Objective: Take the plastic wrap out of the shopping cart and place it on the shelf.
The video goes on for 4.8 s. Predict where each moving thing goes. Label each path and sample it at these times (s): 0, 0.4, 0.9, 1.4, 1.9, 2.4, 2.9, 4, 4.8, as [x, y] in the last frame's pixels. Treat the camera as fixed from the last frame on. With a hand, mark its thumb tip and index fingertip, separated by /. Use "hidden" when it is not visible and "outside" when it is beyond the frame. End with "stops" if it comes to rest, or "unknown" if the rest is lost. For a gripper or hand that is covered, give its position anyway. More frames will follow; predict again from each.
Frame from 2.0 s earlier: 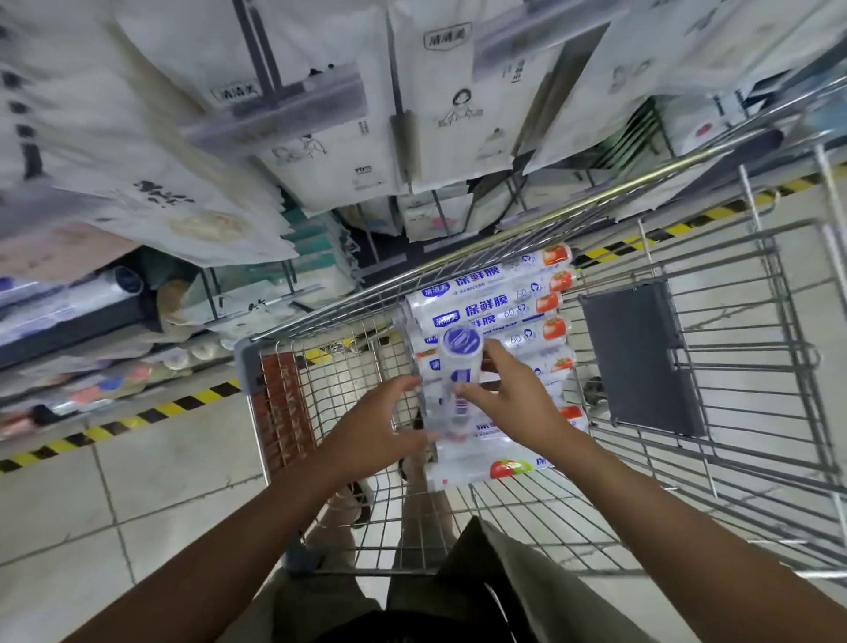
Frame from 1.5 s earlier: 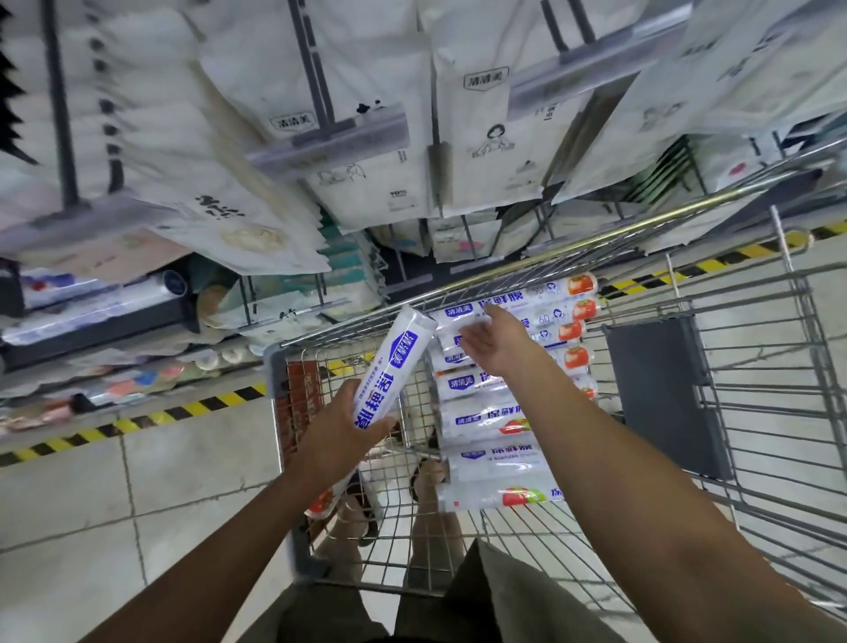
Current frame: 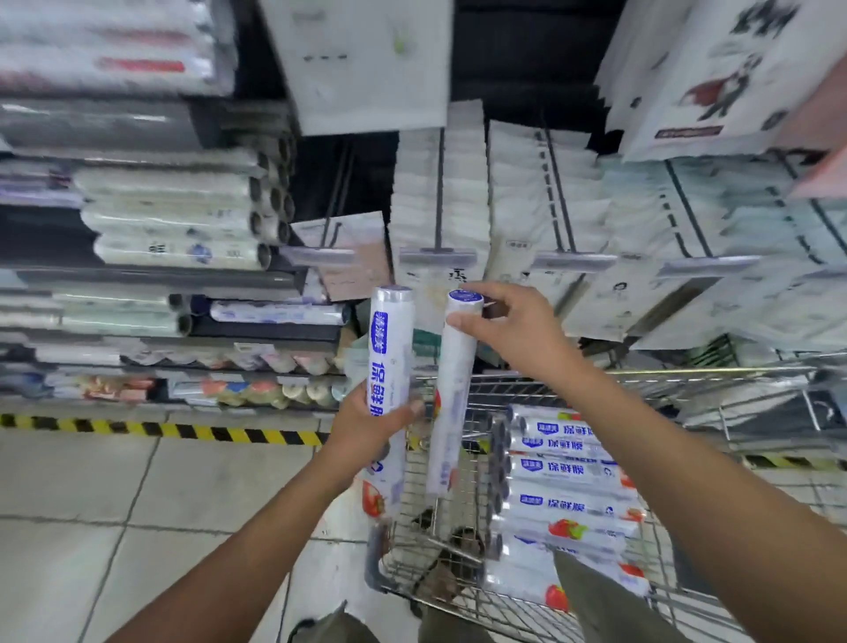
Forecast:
white plastic wrap roll with blue label: [386, 400] outside outside outside outside outside outside outside outside
white plastic wrap roll with blue label: [451, 391] [109, 467] outside outside outside outside outside outside outside
left hand: [419, 405]/[405, 401] [67, 482]/[67, 458] outside outside outside outside outside outside outside
right hand: [450, 320]/[455, 291] outside outside outside outside outside outside outside outside

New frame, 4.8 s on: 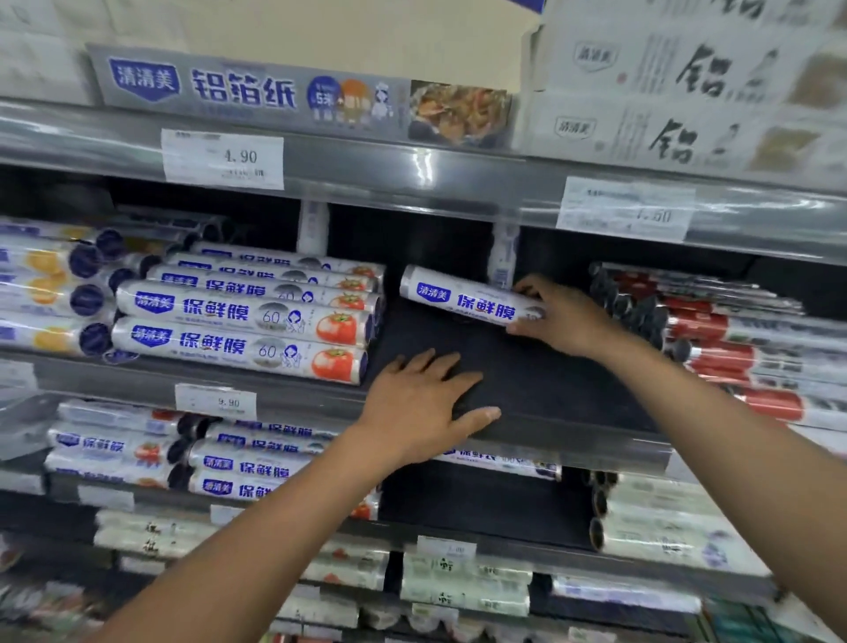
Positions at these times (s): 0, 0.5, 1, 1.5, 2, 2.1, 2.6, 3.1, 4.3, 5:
left hand: [494, 407]/[481, 367] [492, 430]/[479, 364] [490, 428]/[475, 366] [535, 609]/[541, 541] outside outside outside outside outside outside
right hand: [507, 332]/[513, 292] [501, 323]/[501, 293] [521, 340]/[522, 305] [649, 623]/[643, 587] outside outside outside outside outside outside

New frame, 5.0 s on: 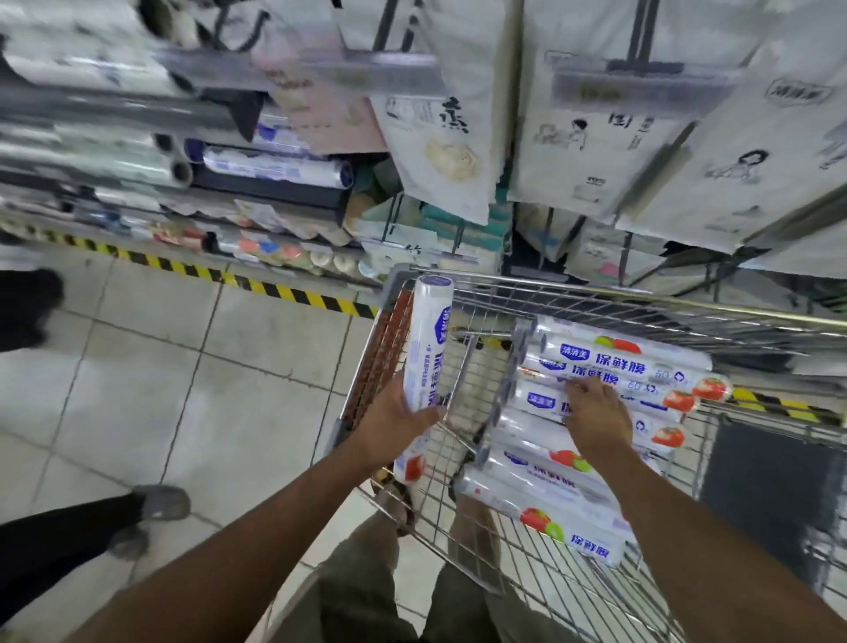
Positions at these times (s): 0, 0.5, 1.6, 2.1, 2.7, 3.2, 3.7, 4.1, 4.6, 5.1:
white plastic wrap roll with blue label: [422, 378] [249, 391] outside outside outside outside outside outside outside outside
white plastic wrap roll with blue label: [596, 415] [395, 352] outside outside outside outside outside outside outside outside
left hand: [447, 407]/[433, 376] [288, 418]/[268, 389] outside outside outside outside outside outside outside outside
right hand: [574, 415]/[570, 383] [383, 359]/[379, 314] outside outside outside outside outside outside outside outside

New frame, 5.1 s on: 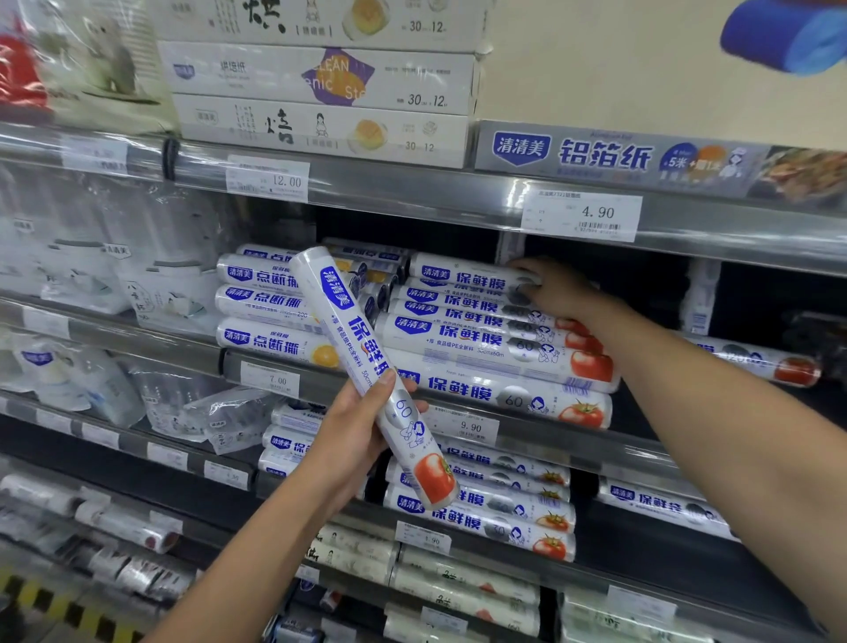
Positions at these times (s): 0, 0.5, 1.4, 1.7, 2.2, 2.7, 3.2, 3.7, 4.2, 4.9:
white plastic wrap roll with blue label: [376, 377] [399, 364] [498, 285] [499, 289] [485, 283] stops
left hand: [394, 376]/[403, 382] [394, 346]/[419, 351] [463, 384]/[457, 329] [458, 388]/[454, 331] [535, 580]/[545, 526] outside outside outside outside outside
right hand: [512, 294]/[505, 267] [485, 303]/[476, 291] [511, 299]/[505, 269] [519, 301]/[516, 274] [701, 584]/[695, 547] outside unknown

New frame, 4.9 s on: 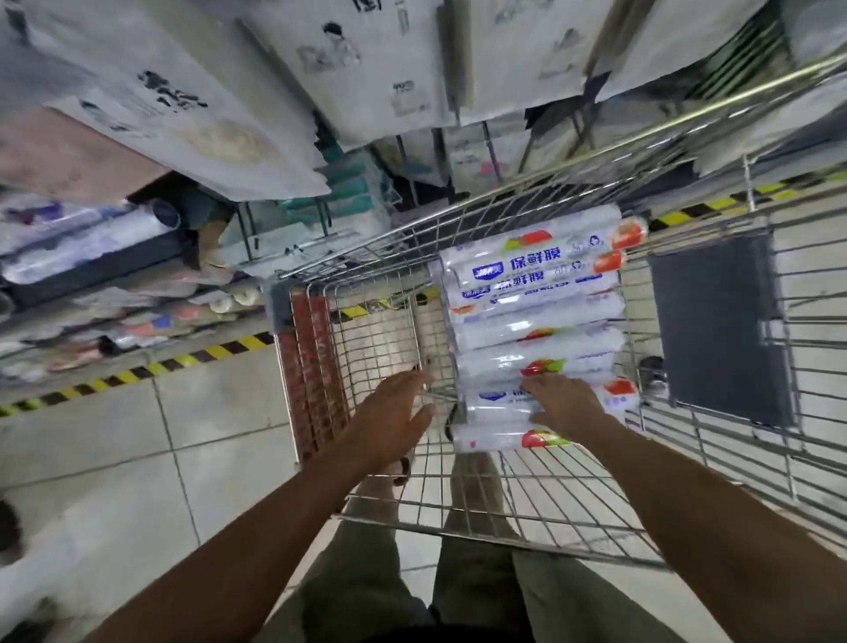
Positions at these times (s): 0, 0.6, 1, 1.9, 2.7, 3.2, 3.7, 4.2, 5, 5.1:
white plastic wrap roll with blue label: [545, 396] [423, 369] [380, 384] outside outside outside outside outside outside hidden
white plastic wrap roll with red-green sticker: [523, 436] [523, 436] [538, 430] [40, 554] outside outside outside outside outside outside
left hand: [430, 407]/[431, 382] [452, 389]/[431, 350] [409, 397]/[387, 368] outside outside outside outside unknown
right hand: [533, 418]/[526, 387] [516, 407]/[514, 394] [530, 444]/[530, 413] [34, 573]/[42, 530] outside outside outside unknown

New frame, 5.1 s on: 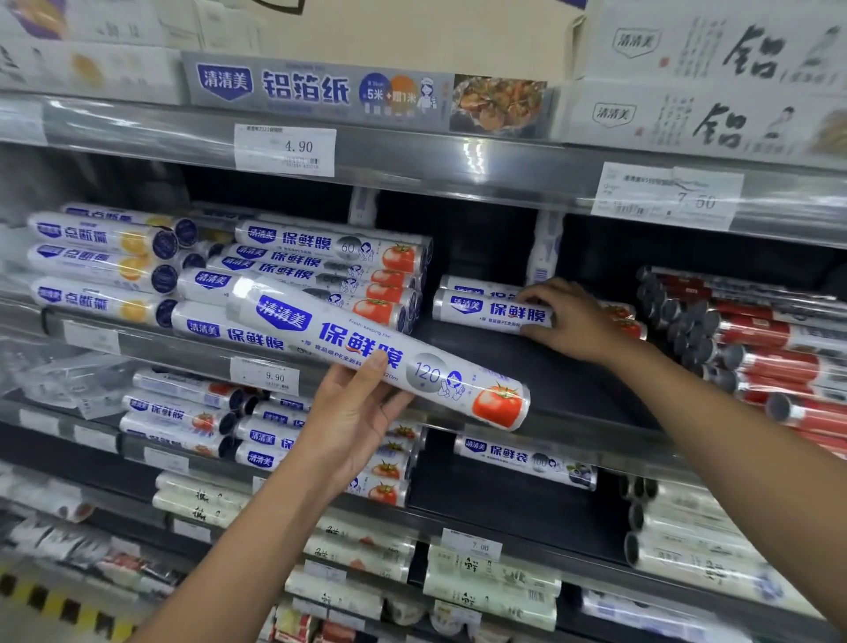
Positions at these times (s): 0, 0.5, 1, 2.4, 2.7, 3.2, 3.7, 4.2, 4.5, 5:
white plastic wrap roll with blue label: [379, 353] [455, 317] [547, 349] [644, 381] hidden hidden hidden hidden hidden hidden
left hand: [389, 353]/[385, 340] [486, 335]/[489, 319] [489, 425]/[484, 380] outside outside outside outside outside outside outside
right hand: [521, 333]/[518, 304] [491, 364]/[487, 302] [555, 369]/[553, 325] outside outside outside outside outside outside outside

